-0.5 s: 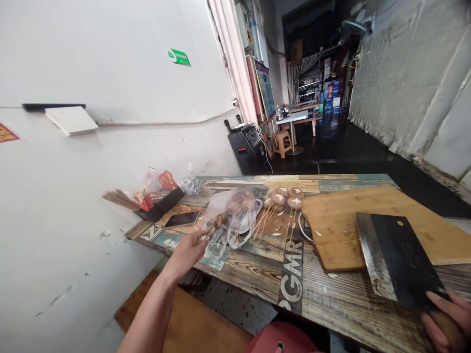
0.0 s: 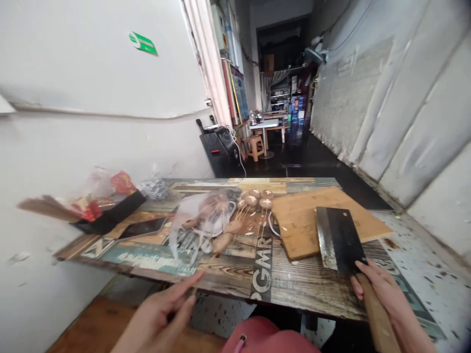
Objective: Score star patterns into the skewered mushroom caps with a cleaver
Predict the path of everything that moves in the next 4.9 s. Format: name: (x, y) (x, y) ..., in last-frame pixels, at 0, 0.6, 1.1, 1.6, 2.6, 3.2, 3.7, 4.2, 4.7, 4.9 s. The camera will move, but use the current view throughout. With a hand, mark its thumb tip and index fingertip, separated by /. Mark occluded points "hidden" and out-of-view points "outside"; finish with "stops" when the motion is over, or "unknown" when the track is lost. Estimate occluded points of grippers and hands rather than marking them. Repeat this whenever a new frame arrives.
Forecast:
cleaver with wooden handle: (341, 245) (356, 247) (358, 248) (354, 263) (350, 253) (338, 253) (337, 264) (327, 251) (362, 261) (363, 264)
skewer with two mushrooms: (227, 235) (313, 217) (313, 220) (312, 222) (313, 221) (312, 223) (313, 220) (314, 219) (317, 225) (316, 226)
left hand: (194, 293)/(205, 272) (309, 252)/(310, 249) (315, 230)/(316, 218) (313, 233)/(314, 223) (314, 233)/(315, 224) (314, 236)/(317, 235) (311, 235)/(318, 233) (312, 236)/(316, 237) (318, 237)/(317, 228) (318, 237)/(317, 228)
right hand: (352, 260)/(359, 278) (370, 263)/(373, 284) (373, 265)/(372, 278) (378, 281)/(389, 301) (369, 269)/(379, 286) (377, 305)/(361, 282) (382, 329)/(361, 291) (365, 311)/(349, 275) (390, 284)/(410, 307) (392, 288)/(409, 309)

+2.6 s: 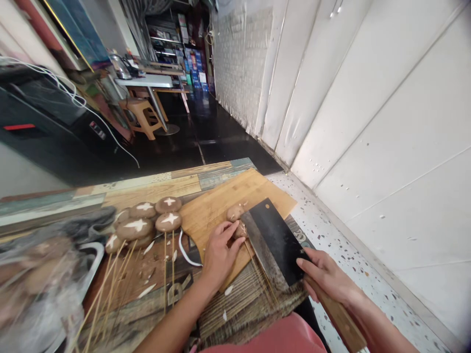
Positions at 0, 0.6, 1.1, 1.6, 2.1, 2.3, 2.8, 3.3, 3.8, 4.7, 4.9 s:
cleaver with wooden handle: (277, 247) (269, 257) (269, 265) (258, 256) (287, 252) (287, 253) (285, 246) (292, 244) (292, 271) (325, 266) (317, 262)
skewer with two mushrooms: (238, 222) (237, 225) (238, 222) (239, 221) (242, 225) (242, 226) (242, 226) (244, 224) (244, 227) (244, 230) (237, 236)
left hand: (241, 236)/(241, 223) (242, 241)/(245, 236) (239, 243)/(245, 236) (241, 243)/(244, 241) (246, 240)/(244, 227) (246, 239)/(243, 227) (246, 239)/(243, 227) (246, 238)/(241, 229) (248, 239)/(244, 228) (241, 230)/(246, 217) (240, 243)/(242, 227)
right hand: (294, 259)/(302, 271) (307, 300)/(291, 280) (311, 315)/(291, 284) (298, 304)/(281, 274) (309, 267)/(323, 280) (309, 267)/(321, 277) (307, 254)/(317, 262) (313, 250)/(313, 259) (317, 283)/(323, 294) (345, 289)/(353, 309) (337, 285)/(343, 305)

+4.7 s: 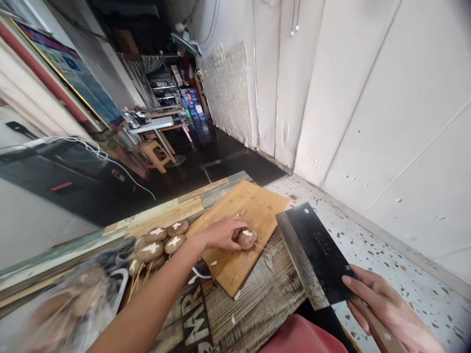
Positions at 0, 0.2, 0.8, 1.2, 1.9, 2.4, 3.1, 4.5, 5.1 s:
cleaver with wooden handle: (318, 257) (309, 255) (279, 261) (279, 259) (274, 247) (260, 265) (260, 270) (283, 251) (282, 256)
skewer with two mushrooms: (241, 236) (237, 244) (238, 248) stops
left hand: (239, 237)/(241, 225) (241, 250)/(241, 234) (239, 249)/(237, 236) (240, 248)/(238, 236) (241, 249)/(238, 237) (237, 256)/(238, 249) (238, 260)/(238, 249) (242, 235)/(244, 237) (243, 245)/(240, 235)
right hand: (336, 275)/(350, 295) (328, 272)/(339, 292) (296, 276)/(307, 285) (295, 267)/(306, 280) (291, 250)/(301, 258) (308, 301)/(286, 279) (302, 305)/(283, 281) (299, 268)/(309, 274) (299, 264)/(306, 272)

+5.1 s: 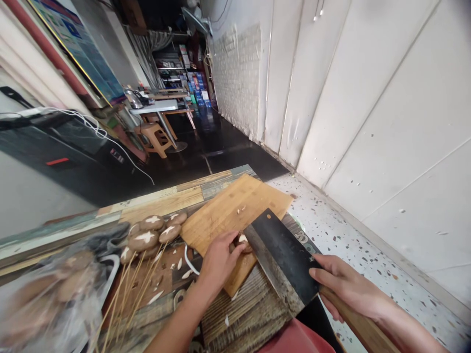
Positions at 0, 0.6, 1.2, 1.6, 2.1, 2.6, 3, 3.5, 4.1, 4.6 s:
cleaver with wooden handle: (285, 261) (279, 249) (294, 244) (274, 267) (268, 272) (268, 271) (259, 257) (256, 273) (252, 293) (236, 280)
skewer with two mushrooms: (240, 246) (239, 245) (240, 247) (224, 254) (229, 254) (229, 255) (229, 253) (240, 248) stops
left hand: (242, 243)/(240, 232) (242, 244)/(241, 233) (235, 234)/(240, 231) (212, 247)/(212, 242) (227, 262)/(225, 248) (227, 262)/(226, 248) (228, 262)/(227, 248) (229, 270)/(227, 257) (225, 275)/(223, 256) (229, 272)/(229, 270)
right hand: (303, 272)/(310, 281) (298, 252)/(309, 255) (316, 245)/(325, 252) (294, 285)/(295, 287) (285, 284)/(287, 286) (287, 284)/(295, 293) (277, 270)/(274, 270) unknown

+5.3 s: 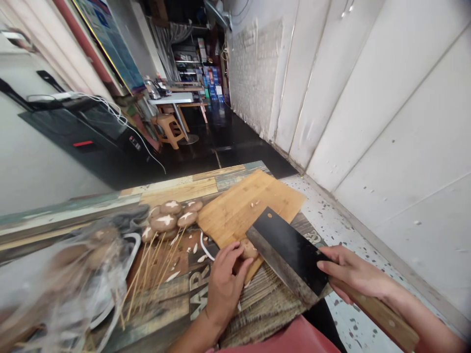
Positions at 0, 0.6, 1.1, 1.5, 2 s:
cleaver with wooden handle: (290, 255) (290, 258) (279, 250) (293, 242) (309, 256)
left hand: (247, 260)/(244, 250) (247, 260)/(245, 251) (247, 259)/(244, 251) (253, 254)/(246, 243) (244, 239)/(246, 245)
right hand: (314, 266)/(321, 277) (314, 264)/(323, 274) (304, 244)/(307, 252) (317, 241)/(316, 245) (336, 266)/(335, 274)

